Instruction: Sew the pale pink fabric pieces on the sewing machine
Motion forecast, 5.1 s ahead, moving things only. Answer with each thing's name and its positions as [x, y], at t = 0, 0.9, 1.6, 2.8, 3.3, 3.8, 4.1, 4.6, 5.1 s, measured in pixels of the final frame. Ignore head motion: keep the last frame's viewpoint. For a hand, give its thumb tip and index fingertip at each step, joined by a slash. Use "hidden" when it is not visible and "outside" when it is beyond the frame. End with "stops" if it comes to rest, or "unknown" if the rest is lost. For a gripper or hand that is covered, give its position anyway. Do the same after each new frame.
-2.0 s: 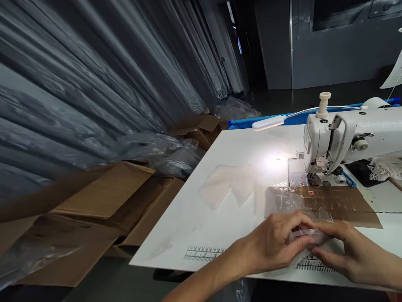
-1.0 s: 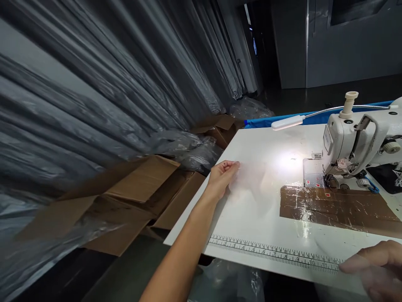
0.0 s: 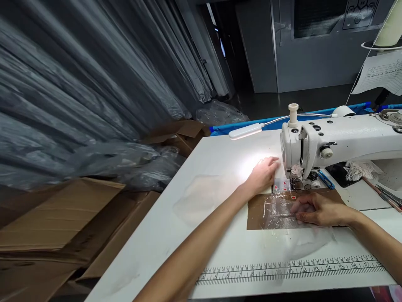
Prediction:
sheer pale pink fabric piece: [294, 223] [291, 211] [288, 207] [280, 208] [279, 207] [278, 206] [280, 206] [280, 207] [286, 207]
left hand: [275, 171]/[280, 173] [272, 187]/[269, 185] [264, 182]/[257, 185] [273, 204]/[270, 195] [275, 197]/[268, 188] [272, 196]/[267, 188] [274, 197]/[267, 188] [273, 197]/[267, 188] [289, 200]/[289, 198]
right hand: [296, 217]/[292, 218] [292, 190]/[302, 195] [298, 183]/[304, 191] [290, 196]/[285, 195] [297, 198]/[287, 190] [298, 204]/[287, 198] [299, 203]/[288, 197] [301, 212]/[289, 210] [301, 211]/[289, 210]

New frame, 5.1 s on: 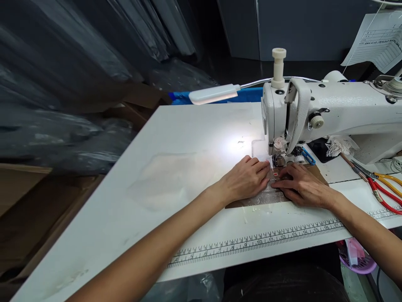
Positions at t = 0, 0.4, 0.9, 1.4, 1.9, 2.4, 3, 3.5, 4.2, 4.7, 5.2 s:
sheer pale pink fabric piece: [266, 185] [267, 183] [268, 183] [269, 184] [270, 183] [270, 184] [267, 176] [269, 168] [268, 169] stops
left hand: [269, 178]/[270, 176] [270, 175]/[273, 163] [270, 177]/[274, 164] [271, 177]/[273, 164] [272, 177]/[273, 163] [272, 185]/[275, 178] [272, 180]/[273, 168] [265, 170]/[267, 169] [268, 178]/[272, 179] [273, 183]/[273, 184] [272, 184]/[274, 186]
right hand: [282, 188]/[269, 188] [282, 184]/[271, 180] [283, 183]/[270, 180] [283, 182]/[271, 180] [284, 182]/[272, 180] [285, 182]/[272, 180] [282, 181]/[271, 176] [292, 168]/[281, 166] [287, 172]/[277, 168] [285, 177]/[273, 170] [285, 179]/[272, 175]

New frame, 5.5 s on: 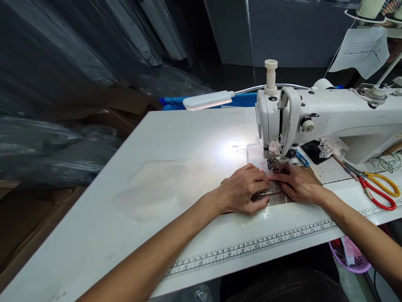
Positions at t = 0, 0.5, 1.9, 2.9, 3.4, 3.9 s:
sheer pale pink fabric piece: [263, 169] [259, 166] [254, 155] [253, 152] [251, 149] [239, 132]
left hand: [268, 196]/[268, 193] [265, 194]/[270, 184] [267, 186]/[267, 168] [266, 179]/[264, 156] [262, 165]/[263, 154] [244, 121]/[245, 119]
right hand: [281, 183]/[268, 179] [277, 180]/[266, 174] [281, 169]/[277, 174] [286, 170]/[281, 173] [285, 172]/[278, 171] [284, 172]/[280, 174]

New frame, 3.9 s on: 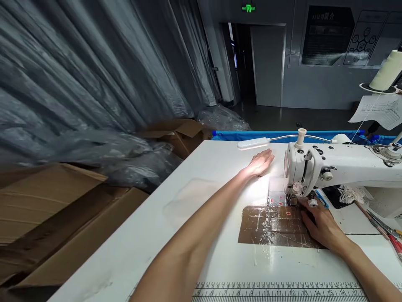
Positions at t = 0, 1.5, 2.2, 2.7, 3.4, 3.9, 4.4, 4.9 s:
sheer pale pink fabric piece: [267, 166] [258, 175] [205, 197] [222, 203] stops
sheer pale pink fabric piece: hidden hidden hidden [188, 204] [278, 251] [272, 231] [281, 240] [290, 232]
left hand: [271, 156]/[272, 153] [264, 169]/[261, 165] [207, 180]/[204, 181] [188, 187]/[192, 186] [305, 274]/[307, 240] [226, 247]/[224, 250] [261, 218]/[269, 197] [281, 212]/[278, 219]
right hand: [303, 209]/[298, 211] [302, 211]/[296, 206] [303, 214]/[295, 203] [303, 212]/[297, 206] [275, 252]/[275, 243] [289, 229]/[286, 224] [289, 245]/[279, 241] [295, 222]/[295, 222]

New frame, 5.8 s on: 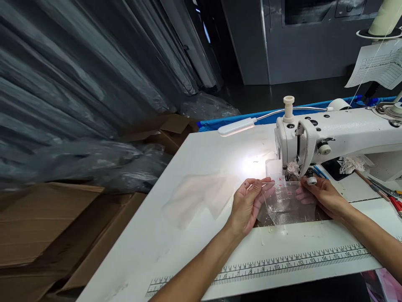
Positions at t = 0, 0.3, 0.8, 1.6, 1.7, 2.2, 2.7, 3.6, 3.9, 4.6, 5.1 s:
sheer pale pink fabric piece: [286, 203] [286, 210] [293, 203] [300, 202] [299, 203] [300, 202] [273, 205] [273, 204] [275, 203] [274, 205] [278, 205]
left hand: [265, 178]/[258, 185] [276, 192]/[266, 194] [271, 180]/[273, 179] [283, 232]/[292, 203] [283, 234]/[290, 202] [282, 237]/[289, 198] [275, 205]/[270, 189] [270, 197]/[261, 179] [265, 198]/[259, 179] [265, 194]/[263, 180] [279, 223]/[279, 211]
right hand: [295, 178]/[299, 187] [297, 221]/[298, 210] [304, 189]/[310, 190] [307, 190]/[312, 190] [304, 191]/[313, 193] [304, 181]/[321, 188] [271, 197]/[273, 204] [292, 200]/[280, 194] [291, 195]/[282, 186] [294, 197]/[282, 190] [292, 198]/[283, 190]

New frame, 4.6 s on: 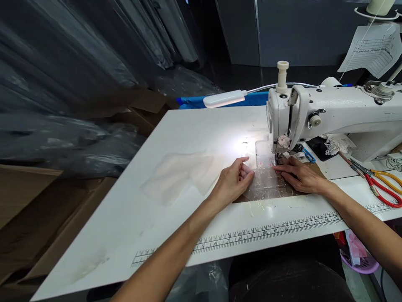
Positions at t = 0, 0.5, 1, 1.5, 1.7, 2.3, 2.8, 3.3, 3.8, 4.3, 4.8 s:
left hand: [254, 172]/[251, 159] [266, 197]/[267, 187] [273, 192]/[272, 195] [274, 199]/[275, 190] [277, 205]/[276, 194] [273, 197]/[275, 198] [271, 191]/[272, 195] [271, 194]/[271, 196] [272, 193]/[271, 196] [273, 196]/[272, 200] [273, 197]/[272, 200]
right hand: [282, 175]/[270, 169] [280, 176]/[271, 169] [285, 176]/[273, 172] [287, 175]/[275, 172] [286, 177]/[273, 176] [284, 177]/[269, 177] [288, 176]/[274, 175] [286, 176]/[274, 173] [285, 178]/[273, 177] [286, 178]/[273, 178] [288, 182]/[274, 179]

